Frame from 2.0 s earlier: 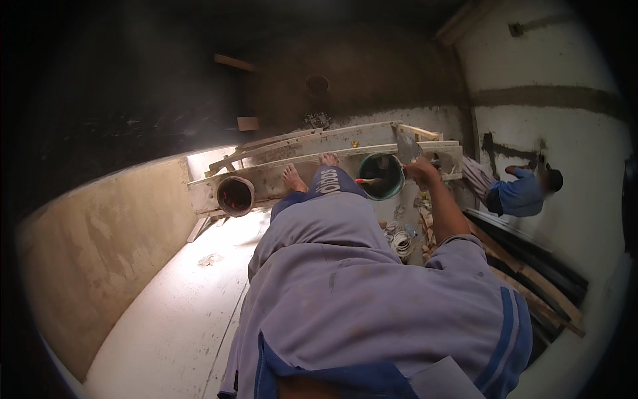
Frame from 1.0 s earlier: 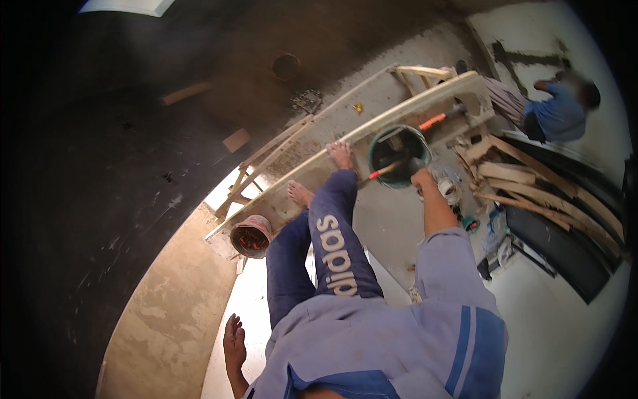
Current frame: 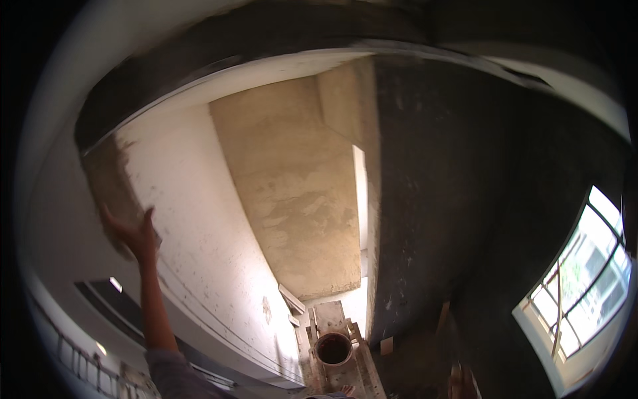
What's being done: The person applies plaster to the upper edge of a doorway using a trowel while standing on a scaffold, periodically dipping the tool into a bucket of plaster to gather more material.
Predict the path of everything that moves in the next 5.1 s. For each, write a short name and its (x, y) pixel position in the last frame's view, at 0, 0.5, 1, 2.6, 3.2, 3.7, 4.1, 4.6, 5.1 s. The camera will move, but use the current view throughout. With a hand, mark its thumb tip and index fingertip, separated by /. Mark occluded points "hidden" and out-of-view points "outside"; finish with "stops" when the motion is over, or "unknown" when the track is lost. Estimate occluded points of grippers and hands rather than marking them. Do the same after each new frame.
metal trowel with wooden handle: (456, 361) (236, 108) (289, 64) (364, 76) (115, 149) (242, 93) (83, 158) (168, 92) (396, 78)
left hand: (153, 204)/(102, 203) (98, 158)/(60, 163) (94, 149)/(59, 156) (94, 145)/(65, 146) (100, 141)/(68, 142) (97, 145)/(63, 149) (101, 141)/(65, 149) (97, 145)/(65, 149) (95, 145)/(68, 146)
right hand: (455, 362)/(460, 349) (289, 147)/(291, 123) (327, 87)/(333, 70) (382, 103)/(388, 93) (138, 179)/(145, 161) (255, 141)/(265, 112) (105, 170)/(110, 155) (189, 114)/(204, 102) (389, 132)/(392, 118)

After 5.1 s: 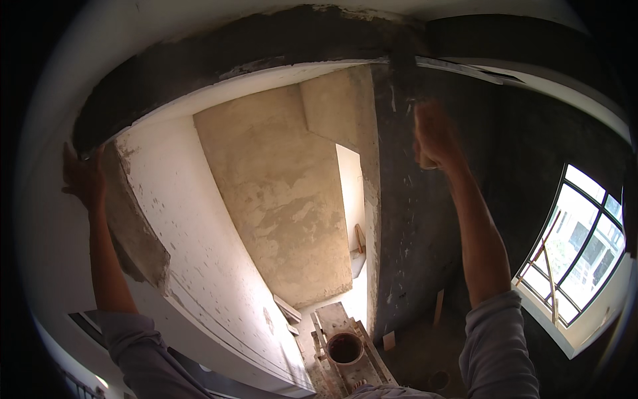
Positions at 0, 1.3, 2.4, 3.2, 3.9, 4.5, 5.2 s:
metal trowel with wooden handle: (406, 80) (423, 338) (406, 381) (370, 325) (366, 295) (377, 292) (385, 346)
orange plaster bucket: (345, 348) (345, 348) (345, 353) (351, 316) (359, 277) (363, 286) (358, 349)
right hand: (403, 124)/(402, 113) (422, 357)/(425, 357) (417, 388)/(420, 384) (389, 328)/(384, 326) (383, 306)/(378, 295) (401, 313)/(398, 299) (399, 353)/(397, 345)

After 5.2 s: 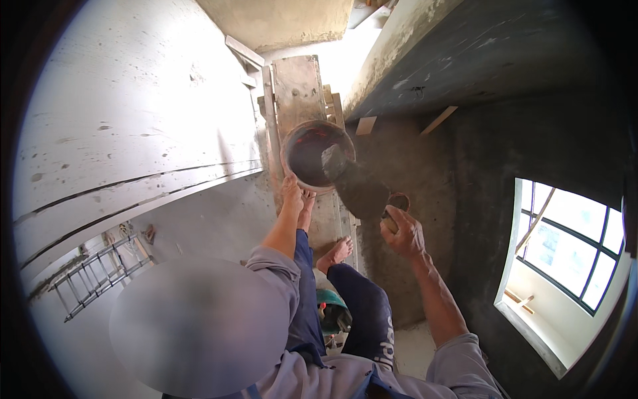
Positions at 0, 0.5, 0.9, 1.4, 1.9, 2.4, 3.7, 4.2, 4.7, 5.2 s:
metal trowel with wooden handle: (366, 197) (351, 211) (434, 231) hidden hidden hidden hidden hidden hidden hidden
orange plaster bucket: (318, 156) (306, 164) (298, 187) stops
left hand: (290, 172)/(295, 171) (290, 186)/(287, 189) (147, 204)/(108, 194) unknown
right hand: (384, 224)/(387, 206) (371, 240)/(373, 223) (447, 283)/(466, 256) unknown

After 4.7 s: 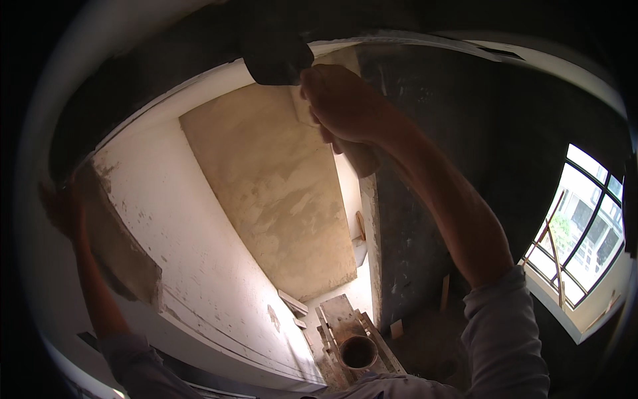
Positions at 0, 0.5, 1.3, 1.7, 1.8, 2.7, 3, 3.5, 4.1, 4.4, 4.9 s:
metal trowel with wooden handle: (281, 66) (378, 58) (193, 92) (390, 43) (400, 45) (176, 105) (165, 104) (357, 36) (238, 101) (348, 58) (133, 164)
right hand: (313, 81)/(312, 97) (392, 82)/(382, 99) (216, 108)/(229, 124) (407, 67)/(407, 78) (418, 70)/(417, 83) (195, 157)/(200, 152) (195, 121)/(202, 121) (381, 50)/(384, 67) (287, 136)/(288, 137) (365, 74)/(357, 97) (174, 191)/(176, 187)

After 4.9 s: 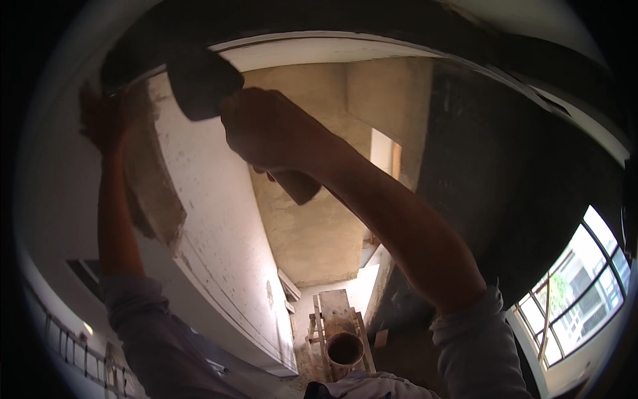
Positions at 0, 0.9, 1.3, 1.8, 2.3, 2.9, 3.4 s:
metal trowel with wooden handle: (209, 92) (489, 129) (429, 72) (404, 73) (237, 55) (225, 70) (418, 49)
left hand: (124, 83)/(89, 81) (106, 110)/(90, 101) (105, 110)/(99, 98) (117, 87)/(92, 78) (127, 82)/(88, 79) (128, 84)/(88, 82) (107, 104)/(86, 91)
right hand: (248, 133)/(250, 130) (502, 144)/(494, 160) (433, 96)/(425, 111) (419, 96)/(405, 115) (272, 80)/(278, 85) (273, 96)/(279, 94) (443, 69)/(441, 73)

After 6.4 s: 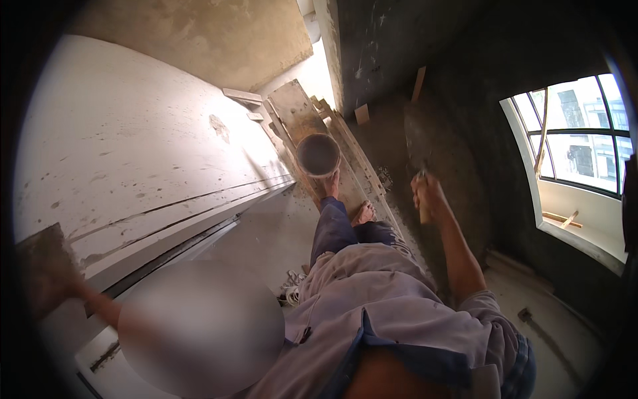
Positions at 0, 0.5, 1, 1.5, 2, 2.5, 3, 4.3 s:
metal trowel with wooden handle: (418, 155) (404, 202) (392, 197) (347, 131) (331, 100) (325, 88) (338, 100) (338, 82)
orange plaster bucket: (318, 156) (318, 156) (315, 150) (303, 115) (318, 86) (299, 79) (278, 73) (312, 65)
right hand: (414, 178)/(415, 183) (405, 226)/(410, 218) (393, 214)/(399, 207) (362, 163)/(366, 150) (348, 128)/(346, 103) (338, 129)/(337, 100) (358, 141)/(347, 106) (387, 133)/(370, 92)

